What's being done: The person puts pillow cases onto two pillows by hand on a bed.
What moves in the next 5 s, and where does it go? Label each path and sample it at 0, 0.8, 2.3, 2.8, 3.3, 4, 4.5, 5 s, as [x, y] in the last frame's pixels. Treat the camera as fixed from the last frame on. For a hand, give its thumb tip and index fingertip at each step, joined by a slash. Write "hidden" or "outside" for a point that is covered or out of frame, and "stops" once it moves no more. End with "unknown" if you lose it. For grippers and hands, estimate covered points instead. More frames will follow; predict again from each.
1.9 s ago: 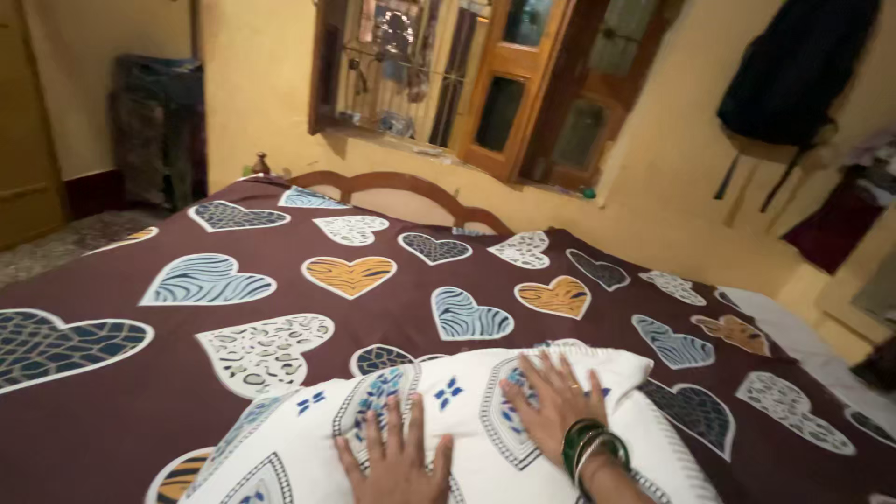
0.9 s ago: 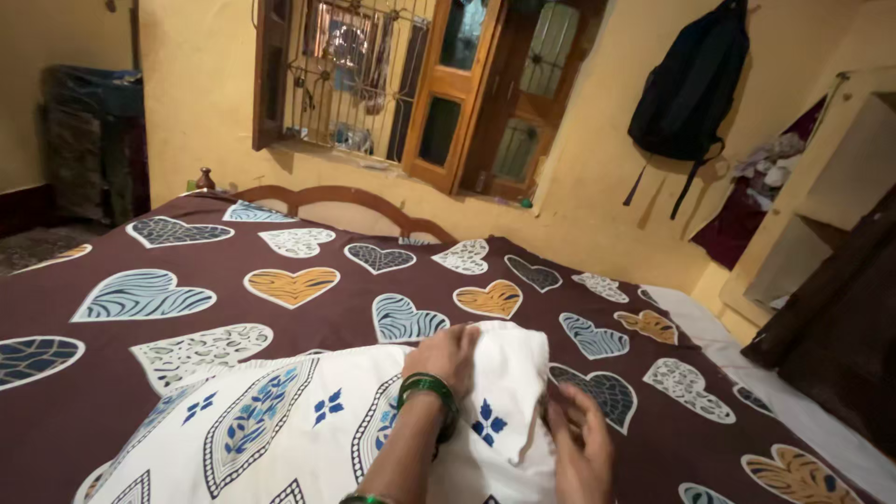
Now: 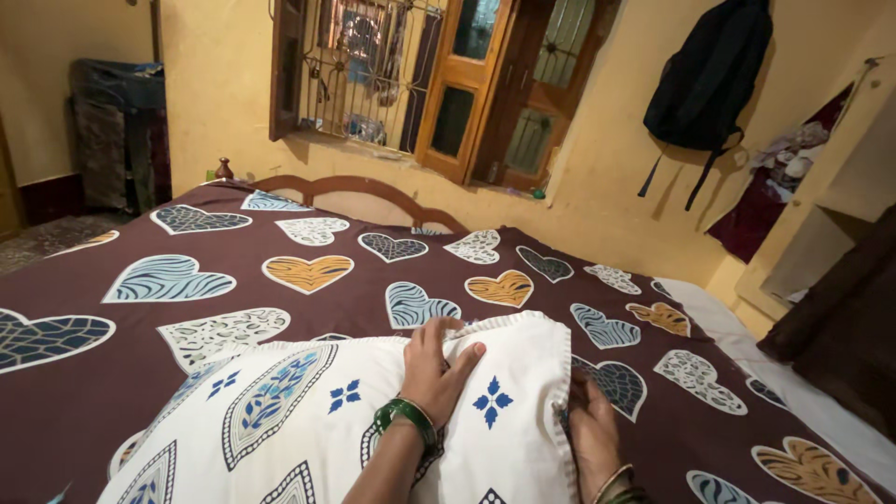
white pillow with blue floral pattern: [357, 434] [346, 444] [353, 451] [369, 444] [377, 442] [397, 441] [392, 455] [401, 461]
left hand: [482, 349]/[462, 330] [479, 381]/[459, 360] [457, 368]/[459, 343] [396, 408]/[359, 372] [418, 448]/[371, 403] [350, 408]/[316, 384] [307, 394]/[281, 370] [241, 441]/[187, 425]
right hand: [568, 410]/[562, 372] [576, 405]/[574, 372] [475, 425]/[508, 366] [430, 389]/[438, 346] [395, 386]/[409, 348] [349, 397]/[363, 353] [352, 395]/[363, 351] [381, 455]/[402, 376]

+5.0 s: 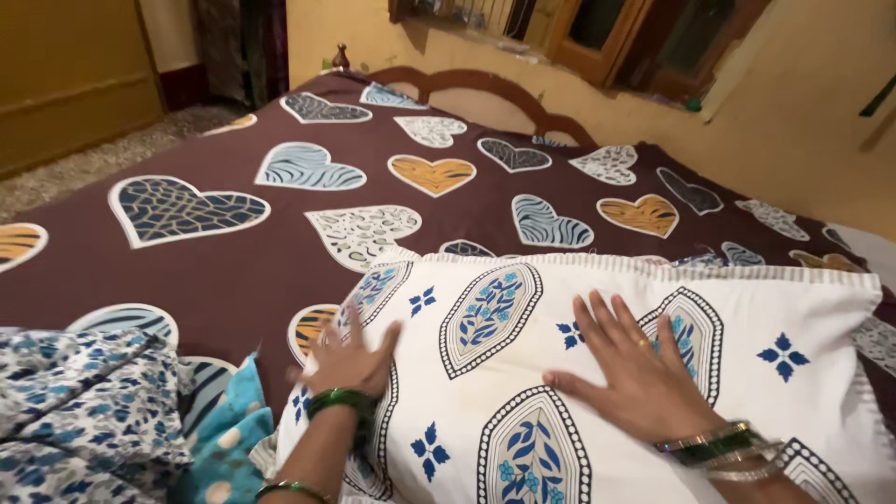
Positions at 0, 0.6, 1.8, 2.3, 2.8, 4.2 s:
white pillow with blue floral pattern: [567, 385] [591, 313] [669, 399] [642, 407] [642, 394] [589, 362]
left hand: [398, 329]/[346, 304] [400, 226]/[352, 240] [589, 301]/[523, 258] [670, 347]/[612, 278] [705, 329]/[678, 272] [780, 364]/[720, 287]
right hand: [553, 375]/[576, 296] [876, 380]/[859, 295] [701, 385]/[760, 333] [752, 390]/[797, 349] [814, 399]/[830, 358] [796, 430]/[801, 383]

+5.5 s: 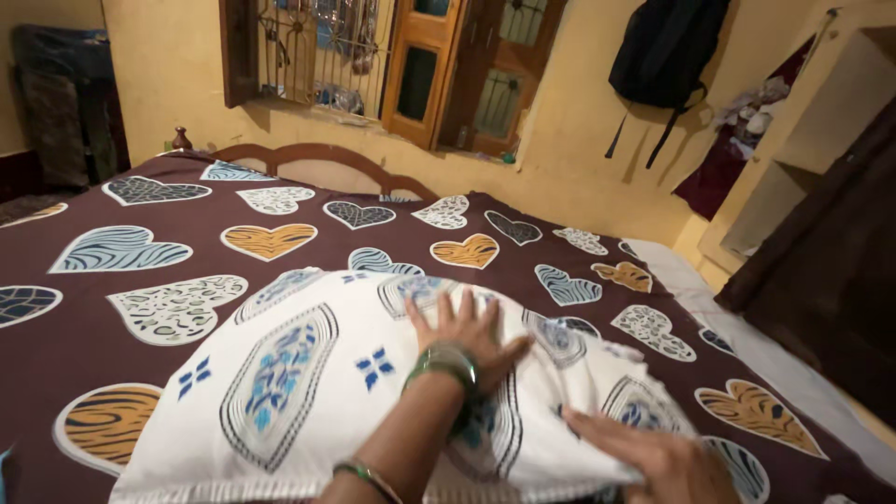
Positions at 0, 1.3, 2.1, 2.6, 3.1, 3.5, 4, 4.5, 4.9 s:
white pillow with blue floral pattern: [399, 392] [373, 364] [420, 381] [432, 369] [453, 377] [435, 378] [452, 387] [430, 371] [427, 369]
left hand: [530, 342]/[492, 296] [450, 309]/[424, 278] [375, 301]/[357, 283] [354, 268]/[334, 279] [339, 303]/[319, 313] [381, 310]/[362, 291] [315, 351]/[256, 340] [321, 300]/[283, 306] [425, 445]/[420, 331]
right hand: [626, 478]/[574, 428] [505, 388]/[517, 361] [433, 335]/[445, 307] [359, 282]/[387, 255] [345, 341]/[356, 301] [394, 345]/[384, 292] [363, 346]/[390, 301] [442, 466]/[457, 350] [461, 441]/[480, 335]

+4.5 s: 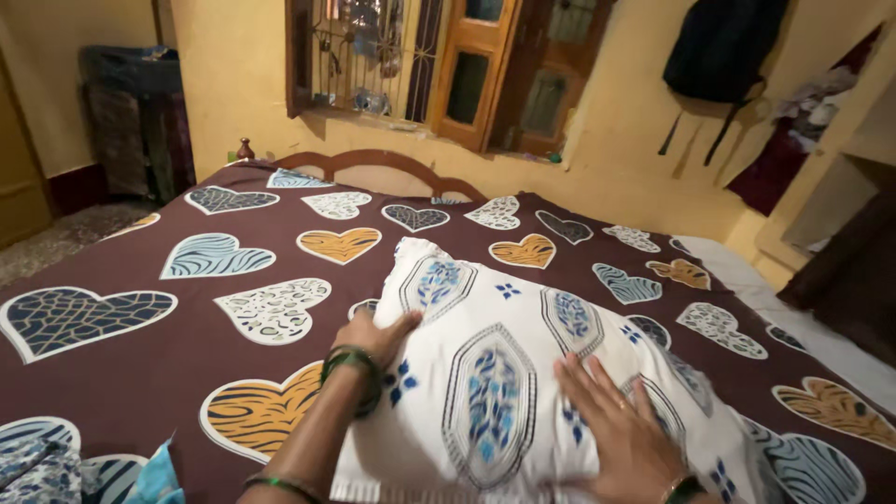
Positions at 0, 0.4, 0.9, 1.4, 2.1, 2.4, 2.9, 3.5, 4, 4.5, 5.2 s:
white pillow with blue floral pattern: [532, 385] [535, 383] [590, 370] [510, 380] [506, 309] [499, 399] [430, 390] [444, 377] [416, 376] [386, 370] [406, 374]
left hand: [418, 311]/[373, 317] [544, 464]/[528, 344] [549, 446]/[530, 319] [544, 430]/[583, 379] [594, 378]/[621, 298] [518, 366]/[509, 361] [573, 361]/[547, 321] [575, 322]/[539, 296] [613, 351]/[582, 314] [642, 385]/[609, 345] [612, 364]/[584, 330]
right hand: [552, 485]/[560, 363] [572, 459]/[585, 348] [714, 454]/[660, 384] outside/[724, 432] [723, 413]/[715, 360] outside/[571, 471] [589, 441]/[598, 391] [670, 363]/[677, 349] [634, 349]/[633, 354] [652, 393]/[662, 378] [612, 395]/[613, 372]

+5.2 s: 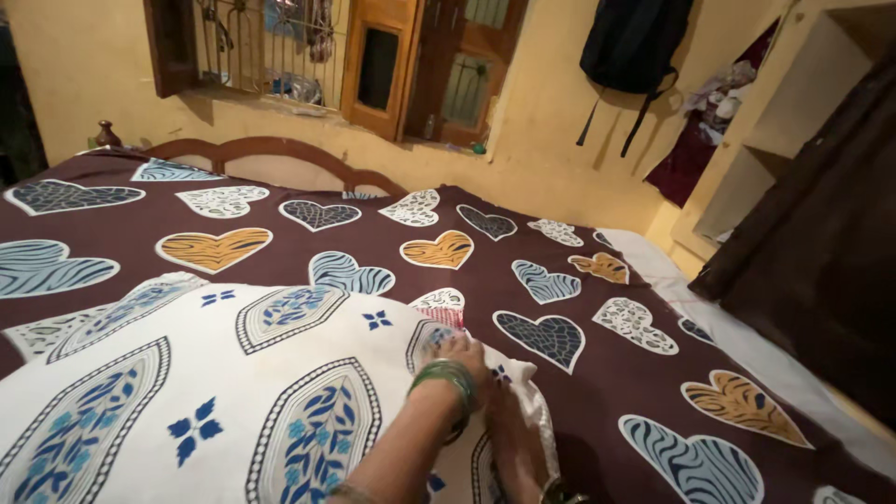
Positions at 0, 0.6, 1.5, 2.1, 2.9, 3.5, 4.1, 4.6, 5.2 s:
white pillow with blue floral pattern: [266, 406] [265, 415] [325, 422] [326, 399] [330, 418] [319, 434] [325, 426] [327, 343] [88, 282]
left hand: [500, 376]/[476, 337] [478, 399]/[455, 347] [371, 404]/[334, 348] [327, 368]/[287, 331] [301, 390]/[265, 353] [281, 444]/[247, 388] outside/[245, 392] [194, 389]/[190, 317] [43, 309]/[67, 261]
right hand: [505, 407]/[510, 379] [481, 426]/[487, 389] [364, 376]/[375, 326] [335, 358]/[362, 317] [310, 393]/[326, 332] outside/[271, 431] outside/[273, 402] [326, 339]/[271, 301] [246, 291]/[171, 251]

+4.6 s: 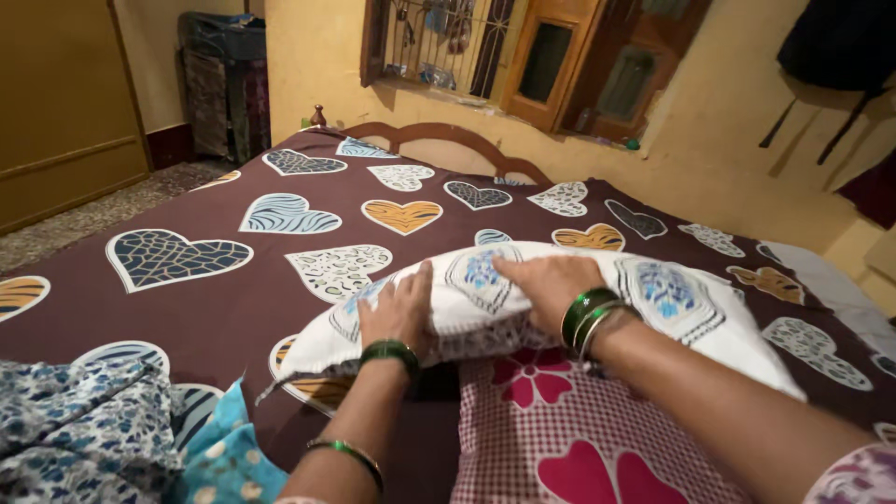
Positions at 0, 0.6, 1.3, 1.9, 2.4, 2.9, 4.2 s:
white pillow with blue floral pattern: [539, 301] [353, 222] [328, 274] [317, 273] [301, 237] [276, 265] [295, 262]
left hand: [426, 320]/[429, 261] [326, 241]/[346, 207] [384, 287]/[347, 252] [378, 299]/[339, 248] [268, 247]/[294, 213] [301, 248]/[289, 224] [377, 280]/[354, 246]
right hand: [542, 296]/[497, 257] [455, 250]/[407, 208] [426, 345]/[419, 268] [444, 324]/[418, 270] [447, 280]/[441, 228] [397, 271]/[412, 239] [385, 274]/[404, 238]

